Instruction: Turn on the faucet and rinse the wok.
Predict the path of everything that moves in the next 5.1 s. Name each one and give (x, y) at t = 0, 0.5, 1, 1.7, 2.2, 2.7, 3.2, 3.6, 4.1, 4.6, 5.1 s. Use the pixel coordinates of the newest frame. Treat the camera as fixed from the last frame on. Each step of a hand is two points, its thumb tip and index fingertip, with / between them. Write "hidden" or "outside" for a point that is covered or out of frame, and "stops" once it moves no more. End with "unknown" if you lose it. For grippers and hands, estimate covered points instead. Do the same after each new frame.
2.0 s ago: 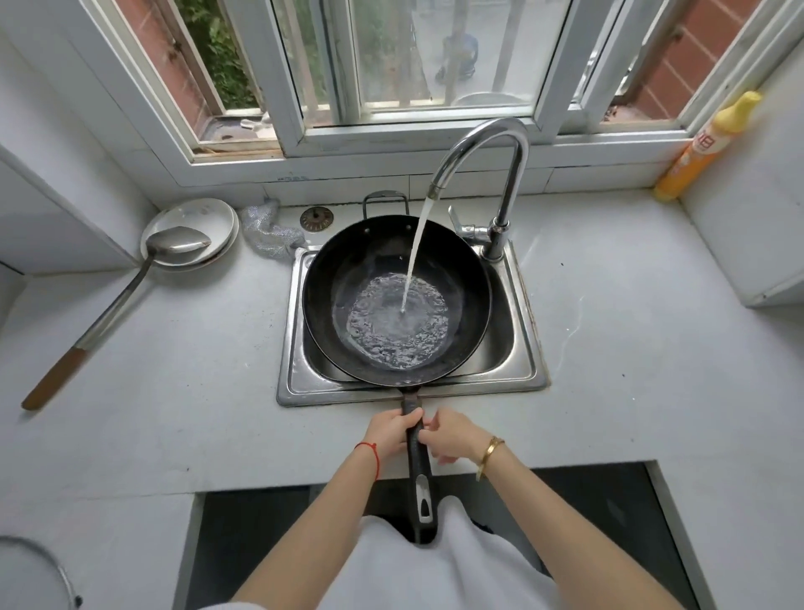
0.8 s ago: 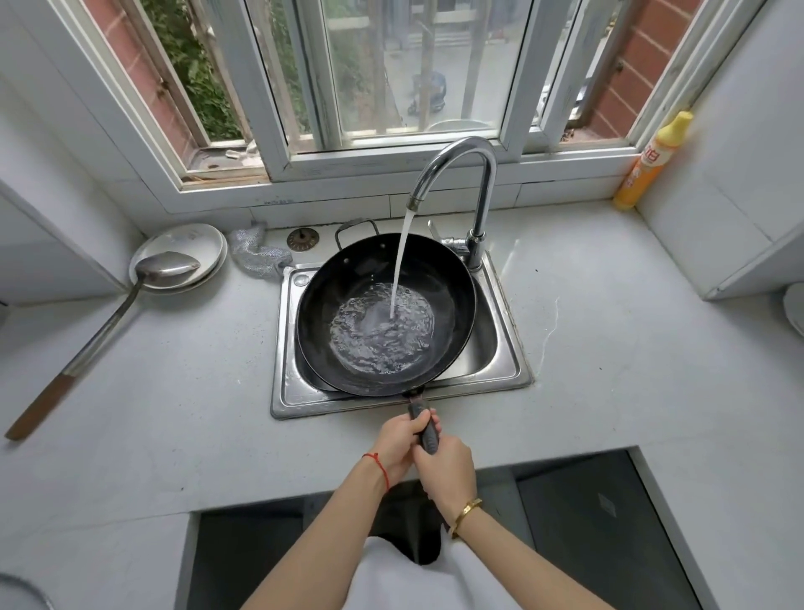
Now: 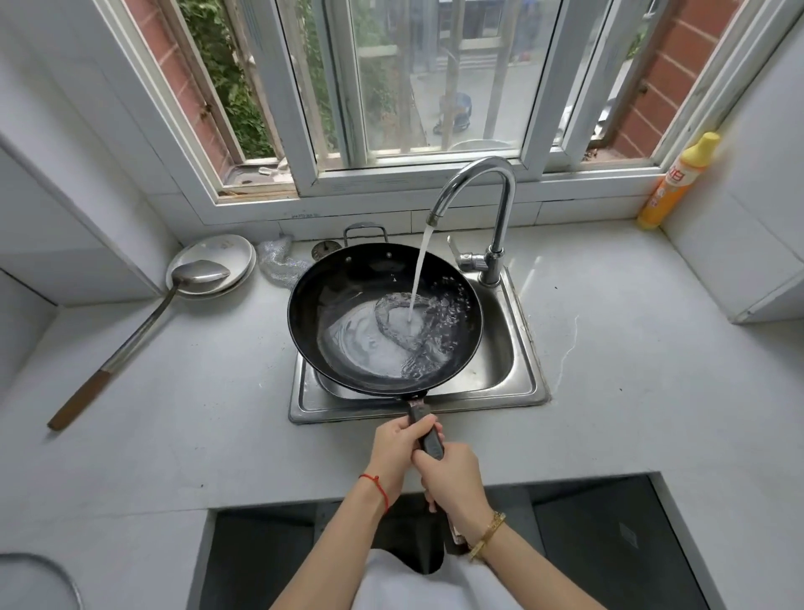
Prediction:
black wok: (386, 321) (393, 320) (383, 319) (377, 317) (367, 301) (341, 292) (328, 286) (350, 290) (371, 291) (376, 296) (393, 301)
left hand: (436, 420)/(439, 429) (447, 422)/(455, 421) (437, 418)/(441, 427) (443, 423)/(447, 425) (427, 411)/(429, 410) (404, 395)/(403, 408) (394, 394)/(390, 402) (402, 398)/(396, 404) (399, 392)/(407, 405) (409, 402)/(416, 406) (420, 405)/(422, 407)
right hand: (416, 457)/(417, 471) (432, 455)/(437, 474) (418, 452)/(421, 467) (430, 453)/(435, 469) (408, 450)/(419, 455) (377, 432)/(407, 441) (365, 428)/(400, 440) (373, 430)/(408, 448) (380, 433)/(408, 445) (396, 436)/(400, 449) (400, 437)/(418, 449)

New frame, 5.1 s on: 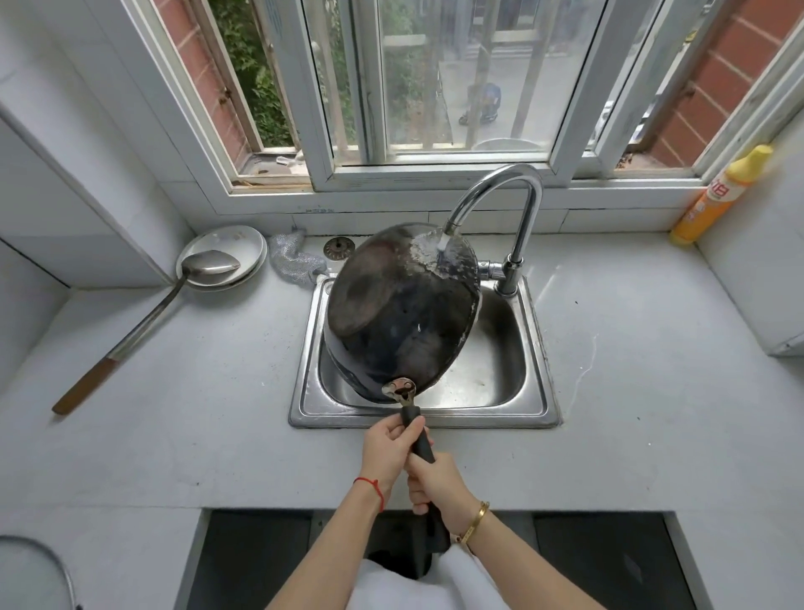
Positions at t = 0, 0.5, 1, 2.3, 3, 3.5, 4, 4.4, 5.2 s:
black wok: (402, 311) (421, 300) (420, 288) (432, 311) (431, 301) (412, 295) (417, 315) (428, 319) (396, 305)
left hand: (422, 422)/(424, 424) (440, 404)/(437, 409) (436, 388)/(431, 393) (450, 420)/(445, 422) (450, 406)/(444, 413) (432, 395)/(427, 403) (437, 418)/(433, 425) (446, 425)/(443, 431) (424, 412)/(424, 417)
right hand: (399, 454)/(417, 470) (411, 437)/(430, 453) (406, 420)/(423, 435) (419, 455)/(440, 472) (417, 440)/(436, 458) (402, 431)/(418, 447) (407, 455)/(426, 470) (415, 460)/(433, 479) (402, 450)/(416, 463)

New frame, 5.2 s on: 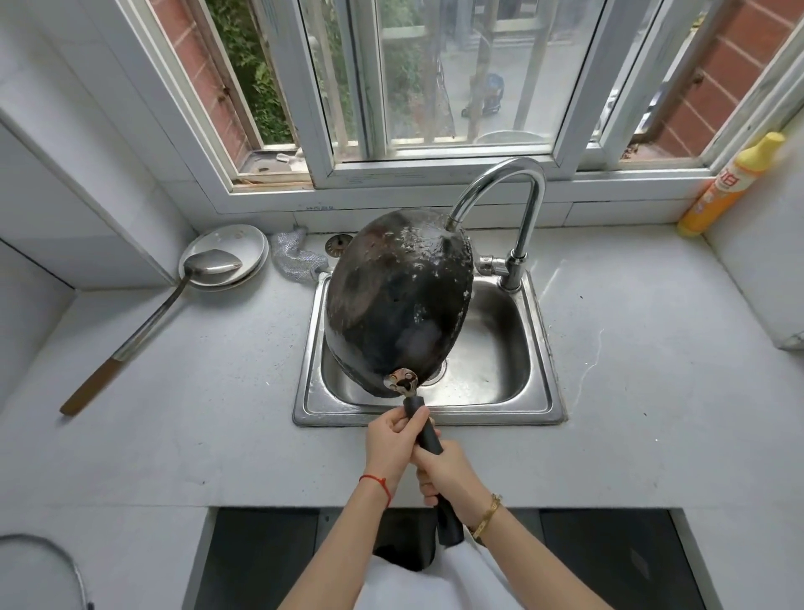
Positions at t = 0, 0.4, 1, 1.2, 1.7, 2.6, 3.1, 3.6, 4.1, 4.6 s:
black wok: (398, 303) (382, 308) (380, 298) (394, 296) (411, 304) (399, 323) (400, 331) stops
chrome faucet lever: (479, 260) (479, 260) (479, 260) (479, 260) (479, 260) (479, 260) (479, 260) (479, 260) (474, 247) (481, 244)
left hand: (427, 410)/(428, 416) (420, 418)/(424, 421) (440, 413)/(445, 415) (461, 426)/(453, 415) (456, 423)/(457, 413) (428, 442)/(435, 434) (430, 452)/(437, 444) stops
right hand: (405, 449)/(419, 462) (404, 454)/(412, 470) (425, 446)/(427, 469) (433, 445)/(435, 470) (436, 445)/(438, 462) (410, 464)/(410, 478) (415, 467)/(416, 481) (472, 348)/(460, 362) (485, 252)/(457, 257) (493, 253)/(472, 249)

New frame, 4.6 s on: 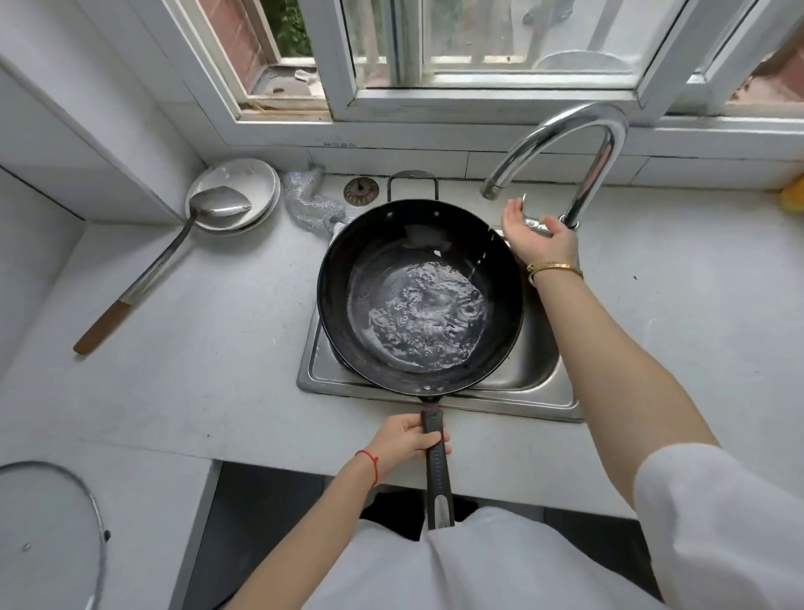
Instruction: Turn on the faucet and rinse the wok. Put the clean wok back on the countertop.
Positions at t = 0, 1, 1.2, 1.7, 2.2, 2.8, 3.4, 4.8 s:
black wok: (421, 301) (415, 307) (415, 308) (414, 312) (390, 307) (427, 319) (422, 313) (399, 304)
chrome faucet lever: (524, 211) (524, 230) stops
left hand: (438, 438)/(444, 429) (440, 432)/(446, 433) (441, 433)/(449, 432) (456, 440)/(467, 440) (446, 444)/(448, 445) (467, 455)/(476, 452) (461, 442)/(467, 448) (444, 449)/(446, 446)
right hand: (537, 220)/(511, 212) (421, 467)/(418, 484) (422, 458)/(421, 480) (434, 465)/(439, 492) (422, 473)/(426, 503) (444, 485)/(442, 510) (434, 480)/(432, 498) (413, 497)/(422, 512)

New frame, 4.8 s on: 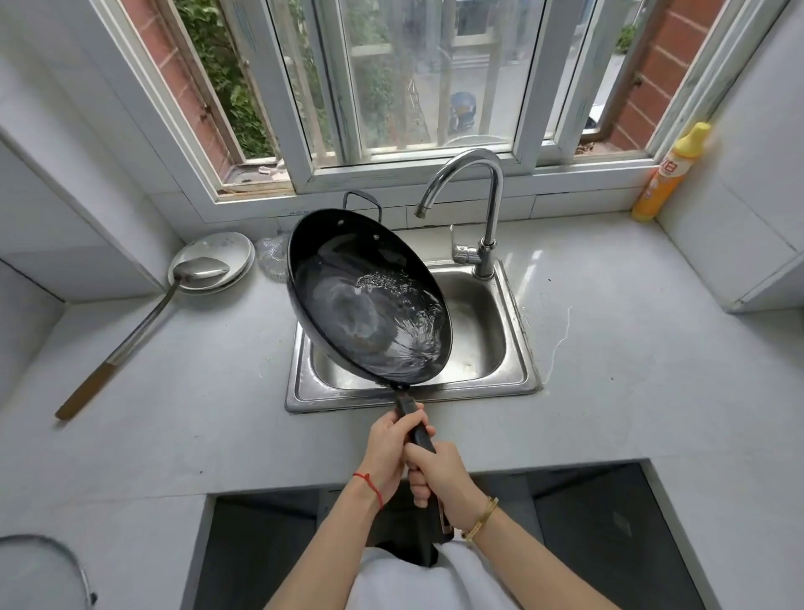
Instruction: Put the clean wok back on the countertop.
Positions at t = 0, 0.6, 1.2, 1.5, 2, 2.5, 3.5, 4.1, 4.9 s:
black wok: (369, 299) (359, 285) (348, 257) (352, 253) (349, 261) (355, 262) (353, 251) (353, 262) (347, 281)
left hand: (423, 414)/(425, 413) (407, 404)/(403, 408) (395, 378)/(392, 387) (391, 376)/(388, 386) (393, 383)/(390, 392) (397, 383)/(394, 393) (393, 376)/(391, 380) (400, 382)/(398, 388) (405, 395)/(410, 405)
right hand: (404, 457)/(412, 462) (381, 428)/(401, 450) (371, 408)/(397, 441) (371, 409)/(400, 441) (371, 416)/(398, 450) (374, 416)/(401, 448) (369, 410)/(396, 439) (377, 416)/(407, 445) (378, 438)/(396, 450)

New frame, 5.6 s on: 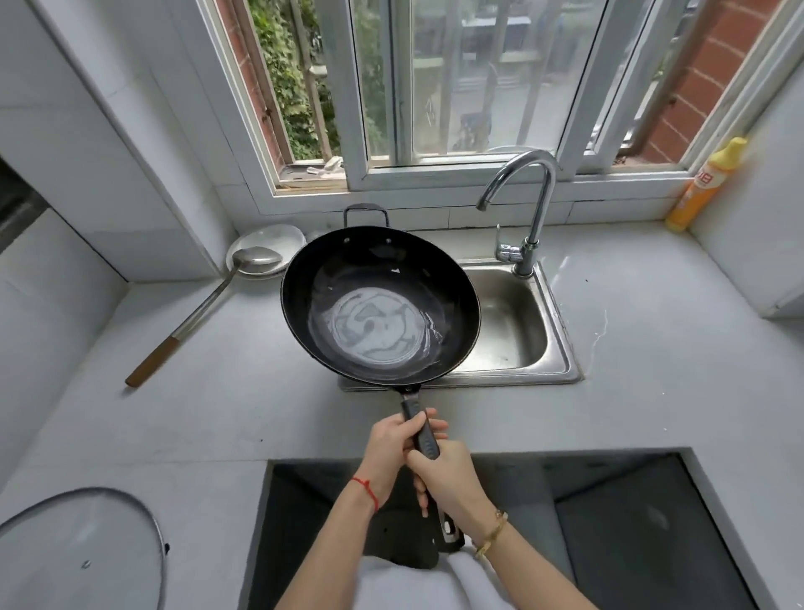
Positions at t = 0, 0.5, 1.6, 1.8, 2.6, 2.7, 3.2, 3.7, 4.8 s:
black wok: (381, 308) (441, 348) outside outside outside hidden hidden hidden hidden
left hand: (423, 415)/(434, 416) (460, 480)/(476, 483) outside outside outside outside unknown
right hand: (411, 457)/(412, 468) (439, 526)/(435, 547) outside outside outside outside unknown

